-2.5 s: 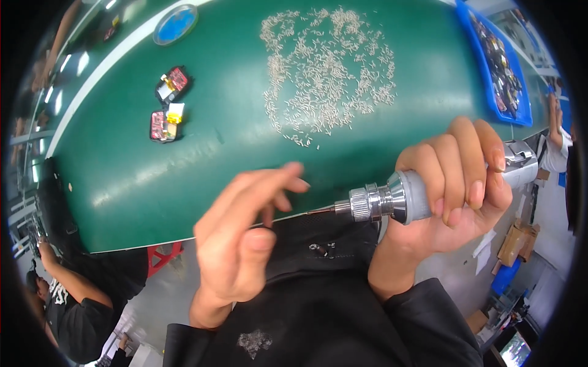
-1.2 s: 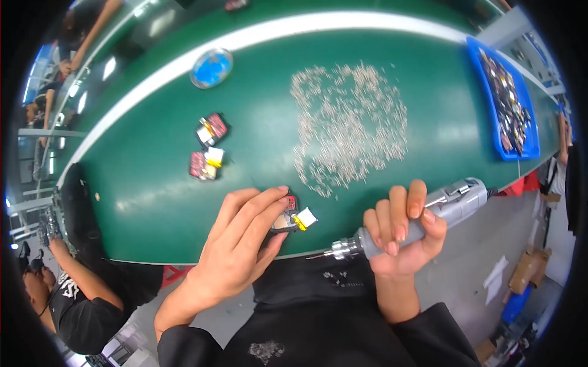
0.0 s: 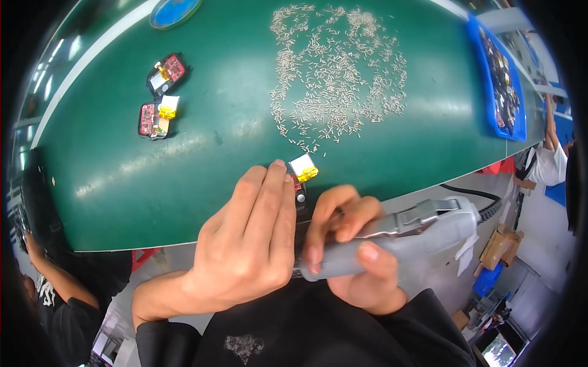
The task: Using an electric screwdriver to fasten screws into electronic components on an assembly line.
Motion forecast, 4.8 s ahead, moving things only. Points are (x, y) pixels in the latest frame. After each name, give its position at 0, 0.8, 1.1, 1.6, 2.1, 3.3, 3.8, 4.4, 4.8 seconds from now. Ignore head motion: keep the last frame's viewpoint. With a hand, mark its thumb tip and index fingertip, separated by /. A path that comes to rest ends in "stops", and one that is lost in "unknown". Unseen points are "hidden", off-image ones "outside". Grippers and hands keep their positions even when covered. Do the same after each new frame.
grey electric screwdriver: (377, 246) (395, 248) (394, 246) (434, 206) (411, 181) (465, 178) (444, 170) (451, 172) (444, 186)
black module with red circuit board and battery: (294, 188) (296, 189) (293, 192) (296, 194) (298, 193) (82, 172) (48, 171) stops
small silver screw: hidden hidden hidden hidden hidden hidden hidden (258, 81) (293, 199)
left hand: (266, 219)/(278, 179) (282, 214)/(284, 178) (275, 212)/(278, 182) (286, 209)/(283, 182) (294, 210)/(285, 180) (103, 185)/(79, 163) (251, 104)/(263, 86) (240, 98)/(255, 79) (283, 202)/(283, 193)
right hand: (369, 248)/(344, 233) (342, 258)/(316, 213) (336, 266)/(316, 239) (525, 207)/(499, 201) (501, 171)/(468, 168) (476, 171)/(460, 172) (457, 161)/(446, 166) (460, 165)/(449, 170) (472, 165)/(466, 166)

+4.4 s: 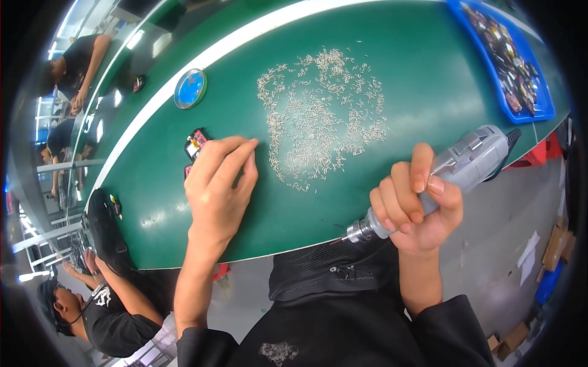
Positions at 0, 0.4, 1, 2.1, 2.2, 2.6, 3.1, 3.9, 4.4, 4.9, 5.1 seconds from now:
grey electric screwdriver: (427, 188) (415, 205) (385, 244) (399, 189) (409, 192) (404, 187) (390, 198) (421, 210) (357, 254) (347, 250) (347, 249)
black module with red circuit board and battery: (139, 83) (139, 83) (139, 83) (139, 83) (139, 83) (114, 109) (257, 210) (272, 214) (281, 219) (275, 219) (280, 220)
small silver screw: (256, 141) (291, 227) (276, 258) (307, 223) (315, 229) (311, 230) (295, 238) (326, 273) hidden hidden hidden
left hand: (248, 155)/(251, 142) (286, 230)/(280, 223) (279, 254)/(297, 252) (147, 146)/(153, 154) (129, 129)/(127, 119) (125, 108)/(120, 105) (255, 226)/(257, 199) (271, 218)/(273, 201) (276, 233)/(277, 209) (266, 237)/(281, 216) (283, 235)/(282, 218)
right hand: (438, 179)/(424, 187) (447, 176)/(432, 181) (463, 238)/(447, 219) (432, 163)/(422, 169) (436, 170)/(426, 175) (422, 166)/(416, 174) (417, 171)/(404, 181) (469, 186)/(454, 196) (368, 274)/(356, 270) (318, 254)/(316, 246) (320, 253)/(318, 245)

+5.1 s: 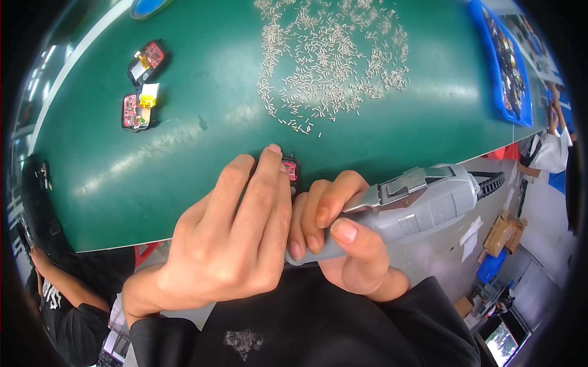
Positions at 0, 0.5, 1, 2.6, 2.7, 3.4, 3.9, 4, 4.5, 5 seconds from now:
grey electric screwdriver: (377, 218) (449, 189) (421, 155) (455, 145) (456, 144) (459, 153) (451, 195) (445, 198) (448, 209) (439, 149)
black module with red circuit board and battery: (288, 174) (290, 181) (293, 181) (47, 180) stops
small silver screw: hidden (311, 195) (293, 168) hidden hidden hidden hidden hidden hidden hidden
small silver screw: hidden hidden hidden hidden hidden hidden (294, 229) (296, 236) (315, 226) (306, 180)
left hand: (270, 198)/(269, 173) (252, 206)/(269, 169) (252, 199)/(271, 168) (240, 6)/outside (241, 6)/outside (228, 96)/(230, 97) (281, 222)/(291, 219) (280, 226)/(292, 224) (299, 213)/(298, 216) (126, 75)/(133, 79)
right hand: (338, 224)/(331, 212) (544, 183)/(515, 181) (522, 133)/(487, 134) (464, 137)/(453, 138) (464, 137)/(453, 139) (469, 141)/(459, 145) (527, 184)/(514, 167) (529, 193)/(517, 171) (523, 214)/(515, 192) (470, 134)/(457, 137)

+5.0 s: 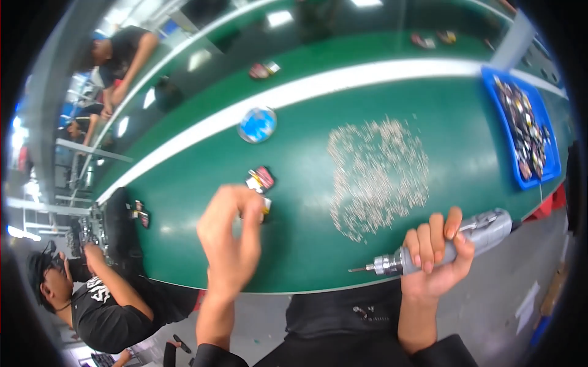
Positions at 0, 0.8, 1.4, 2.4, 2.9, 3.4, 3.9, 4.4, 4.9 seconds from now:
grey electric screwdriver: (439, 248) (441, 252) (402, 292) (421, 286) (402, 261) (353, 266) (458, 254) (448, 244) (457, 241)
black module with red circuit board and battery: (261, 71) (271, 122) (316, 262) (330, 271) (324, 267) (320, 270) (219, 250) (150, 227) hidden
small silver screw: (351, 271) (356, 281) (319, 319) (332, 282) (339, 261) hidden hidden hidden hidden
left hand: (246, 195)/(248, 195) (263, 142)/(276, 116) (309, 258)/(317, 240) (316, 287)/(325, 262) (321, 277)/(329, 261) (326, 279)/(328, 261) (226, 262)/(220, 242) (309, 151)/(313, 137) (314, 138)/(319, 132)
right hand: (464, 232)/(453, 237) (454, 241)/(444, 245) (417, 280)/(407, 284) (468, 286)/(452, 284) (448, 255)/(430, 254) (366, 273)/(365, 265) (478, 255)/(465, 255) (463, 231)/(454, 234) (461, 235)/(450, 240)

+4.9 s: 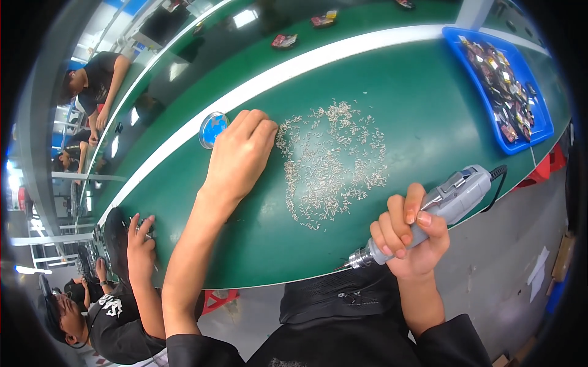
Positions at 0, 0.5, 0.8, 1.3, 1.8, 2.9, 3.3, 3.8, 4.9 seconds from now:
grey electric screwdriver: (423, 220) (412, 231) (393, 263) (385, 273) (390, 276) (419, 222) (415, 228) (352, 278) (366, 249)
black module with red circuit board and battery: (284, 41) hidden hidden hidden hidden (235, 65) (264, 186) (281, 250) (296, 259)
small silver screw: hidden (300, 253) (305, 277) (294, 282) (307, 279) (322, 256) (325, 260) (277, 303) (304, 254)
left hand: (271, 133)/(273, 128) (293, 254)/(290, 252) (301, 272)/(306, 272) (295, 277)/(305, 279) (311, 273)/(311, 278) (238, 70)/(231, 59) (258, 205)/(262, 175) (280, 258)/(285, 234) (292, 273)/(298, 252)
right hand: (426, 213)/(415, 219) (434, 209)/(423, 214) (445, 246)/(433, 242) (437, 267)/(425, 255) (437, 282)/(429, 265) (424, 210)/(414, 216) (428, 214)/(417, 217) (359, 272)/(354, 275) (408, 230)/(384, 234)

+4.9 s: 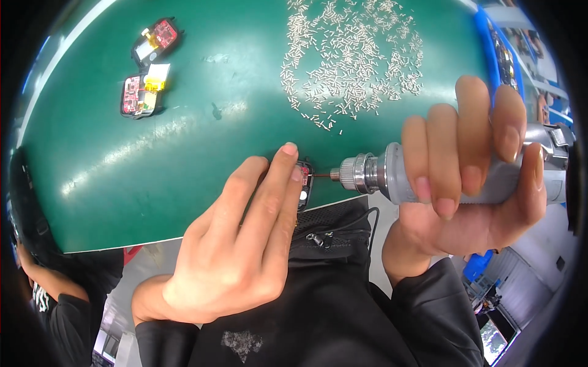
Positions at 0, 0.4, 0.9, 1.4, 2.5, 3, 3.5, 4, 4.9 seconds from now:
grey electric screwdriver: (450, 172) (438, 168) (486, 183) (457, 159) (468, 159) (454, 165) (465, 204) (468, 214) (466, 177)
black module with red circuit board and battery: (301, 183) (304, 185) (294, 182) (38, 178) stops
small silver screw: hidden hidden hidden hidden hidden (251, 108) (288, 201) (340, 240) (333, 195)
left hand: (260, 208)/(284, 171) (260, 209)/(281, 174) (257, 211)/(271, 173) (142, 114)/(134, 68) (247, 10)/(258, 2) (235, 119)/(239, 100) (281, 194)/(290, 197) (310, 219)/(316, 223) (313, 192)/(311, 160)
right hand: (534, 160)/(511, 156) (537, 163)/(499, 169) (490, 213)/(445, 188) (476, 144)/(466, 144) (470, 152)/(461, 156) (478, 147)/(467, 149) (529, 194)/(522, 187) (536, 219)/(530, 197) (525, 170)/(517, 161)

